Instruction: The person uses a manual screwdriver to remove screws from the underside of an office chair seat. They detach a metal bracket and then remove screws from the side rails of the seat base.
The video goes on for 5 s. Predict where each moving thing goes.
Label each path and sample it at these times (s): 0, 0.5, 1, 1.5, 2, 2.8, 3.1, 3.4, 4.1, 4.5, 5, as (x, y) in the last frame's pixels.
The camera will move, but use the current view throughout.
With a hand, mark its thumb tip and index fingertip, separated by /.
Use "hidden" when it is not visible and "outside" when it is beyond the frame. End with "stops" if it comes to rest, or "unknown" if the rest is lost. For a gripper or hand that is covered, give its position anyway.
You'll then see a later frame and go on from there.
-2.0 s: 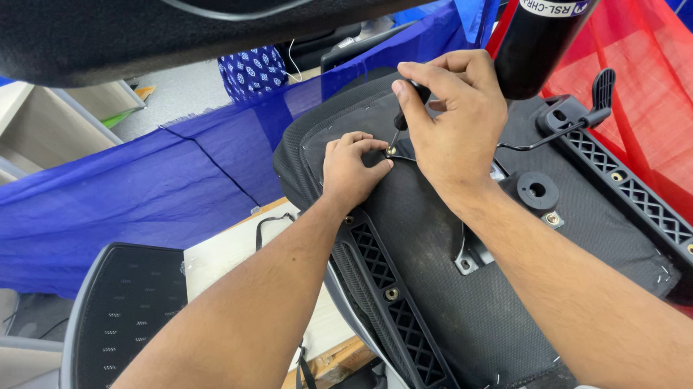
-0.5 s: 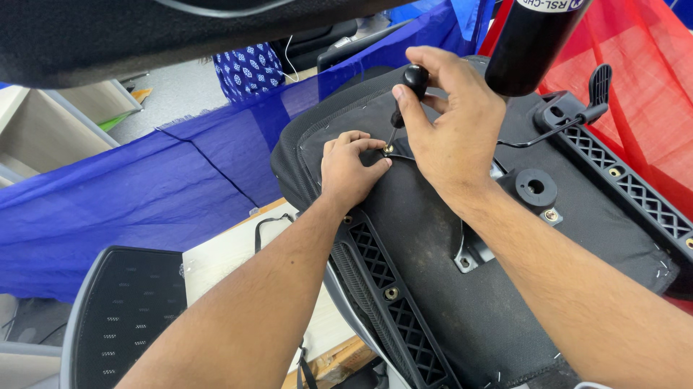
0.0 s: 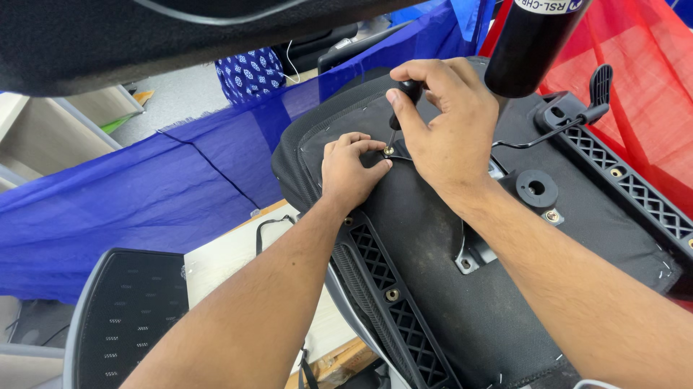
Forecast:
right hand: (397, 95)/(399, 80) (383, 100)/(388, 79) (385, 97)/(394, 73) (406, 91)/(403, 59) (392, 88)/(396, 64) (413, 83)/(415, 60) (408, 96)/(410, 78) (396, 100)/(404, 75) (399, 94)/(406, 65) (392, 97)/(401, 78) (417, 81)/(419, 63)

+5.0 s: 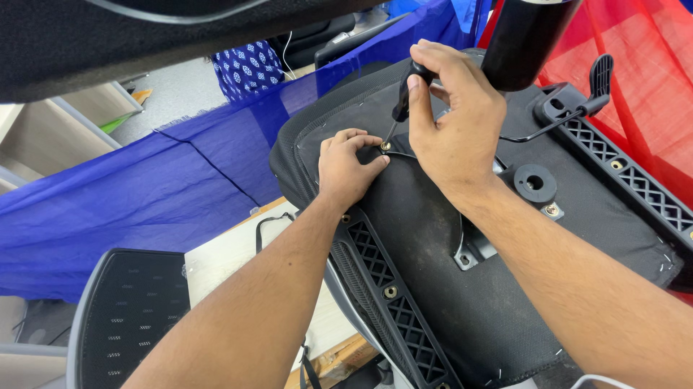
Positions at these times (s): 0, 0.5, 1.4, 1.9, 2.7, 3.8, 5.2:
right hand: (412, 75)/(413, 57) (395, 88)/(402, 72) (398, 87)/(393, 72) (411, 80)/(420, 53) (408, 97)/(420, 57) (403, 79)/(398, 54) (378, 97)/(384, 65)

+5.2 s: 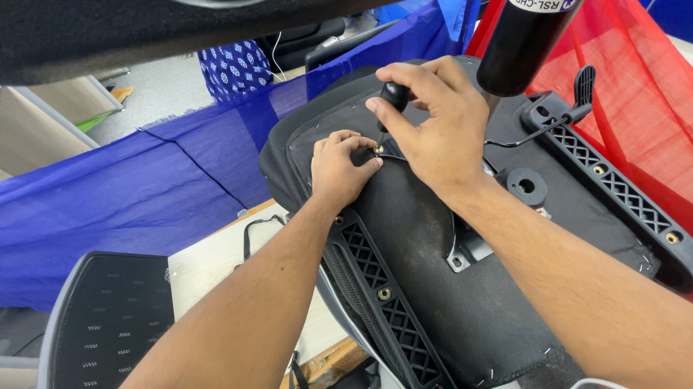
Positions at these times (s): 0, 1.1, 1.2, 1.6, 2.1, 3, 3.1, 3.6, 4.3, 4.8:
right hand: (374, 102)/(381, 70) (407, 89)/(407, 54) (407, 87)/(408, 55) (393, 88)/(388, 50) (393, 86)/(389, 63) (407, 92)/(400, 56) (386, 91)/(387, 57) (393, 91)/(386, 54) (390, 86)/(389, 46) (393, 88)/(392, 50)

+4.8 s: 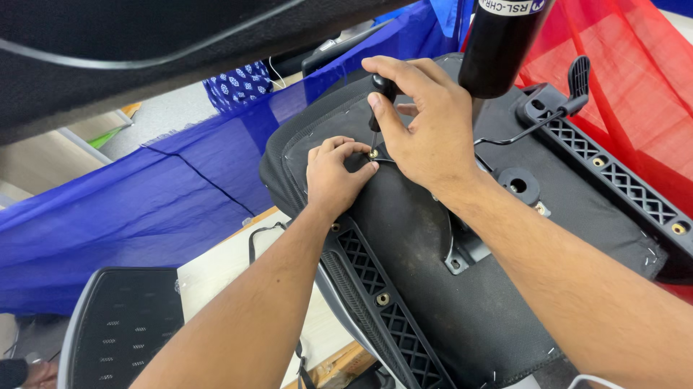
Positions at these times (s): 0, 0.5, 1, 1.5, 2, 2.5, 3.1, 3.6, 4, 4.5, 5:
black-handled screwdriver: (378, 112) (392, 112) (399, 120) (390, 108) (372, 104) (375, 101) (374, 103) (374, 106) (372, 106) (364, 112) (369, 110)
brass screw: (372, 153) (385, 145) (377, 145) (371, 141) (365, 143) (369, 142) (369, 143) (368, 143) (366, 144) (359, 148) (358, 149)
right hand: (373, 95)/(365, 58) (390, 101)/(386, 64) (395, 109)/(398, 96) (374, 101)/(397, 73) (375, 88)/(361, 55) (378, 79)/(365, 47) (374, 80)/(363, 52) (366, 87)/(366, 56) (371, 82)/(358, 57) (360, 86)/(353, 68) (359, 83)/(353, 58)

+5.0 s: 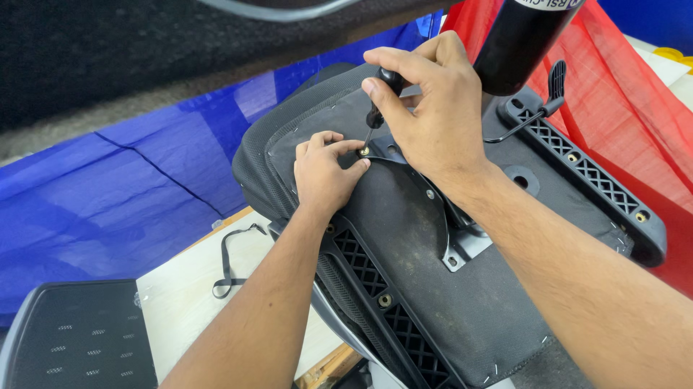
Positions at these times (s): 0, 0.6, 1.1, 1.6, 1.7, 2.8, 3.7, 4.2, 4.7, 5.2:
black-handled screwdriver: (378, 110) (370, 112) (363, 107) (368, 108) (367, 115) (378, 97) (371, 107) stops
right hand: (367, 81)/(364, 53) (371, 85)/(361, 50) (346, 94)/(338, 70) (351, 98)/(347, 64) (352, 94)/(350, 69) (357, 95)/(367, 57) (368, 87)/(363, 48) (364, 94)/(370, 63) (382, 91)/(375, 52) (374, 87)/(366, 54)

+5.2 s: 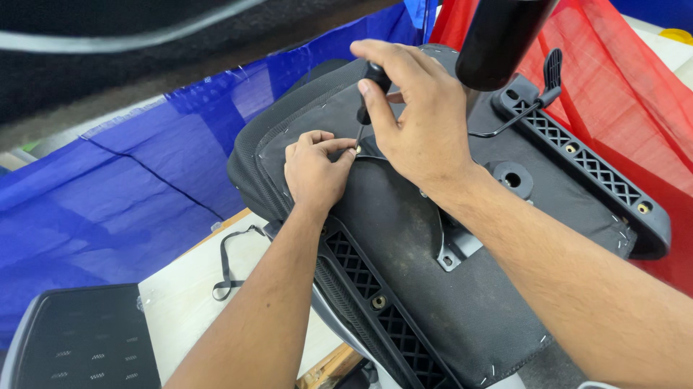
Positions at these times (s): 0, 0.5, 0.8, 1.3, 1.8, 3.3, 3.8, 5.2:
right hand: (365, 83)/(355, 49) (353, 83)/(360, 55) (351, 82)/(347, 56) (376, 70)/(373, 33) (365, 84)/(365, 45) (359, 105)/(368, 61) (362, 97)/(369, 59) (369, 102)/(377, 67)

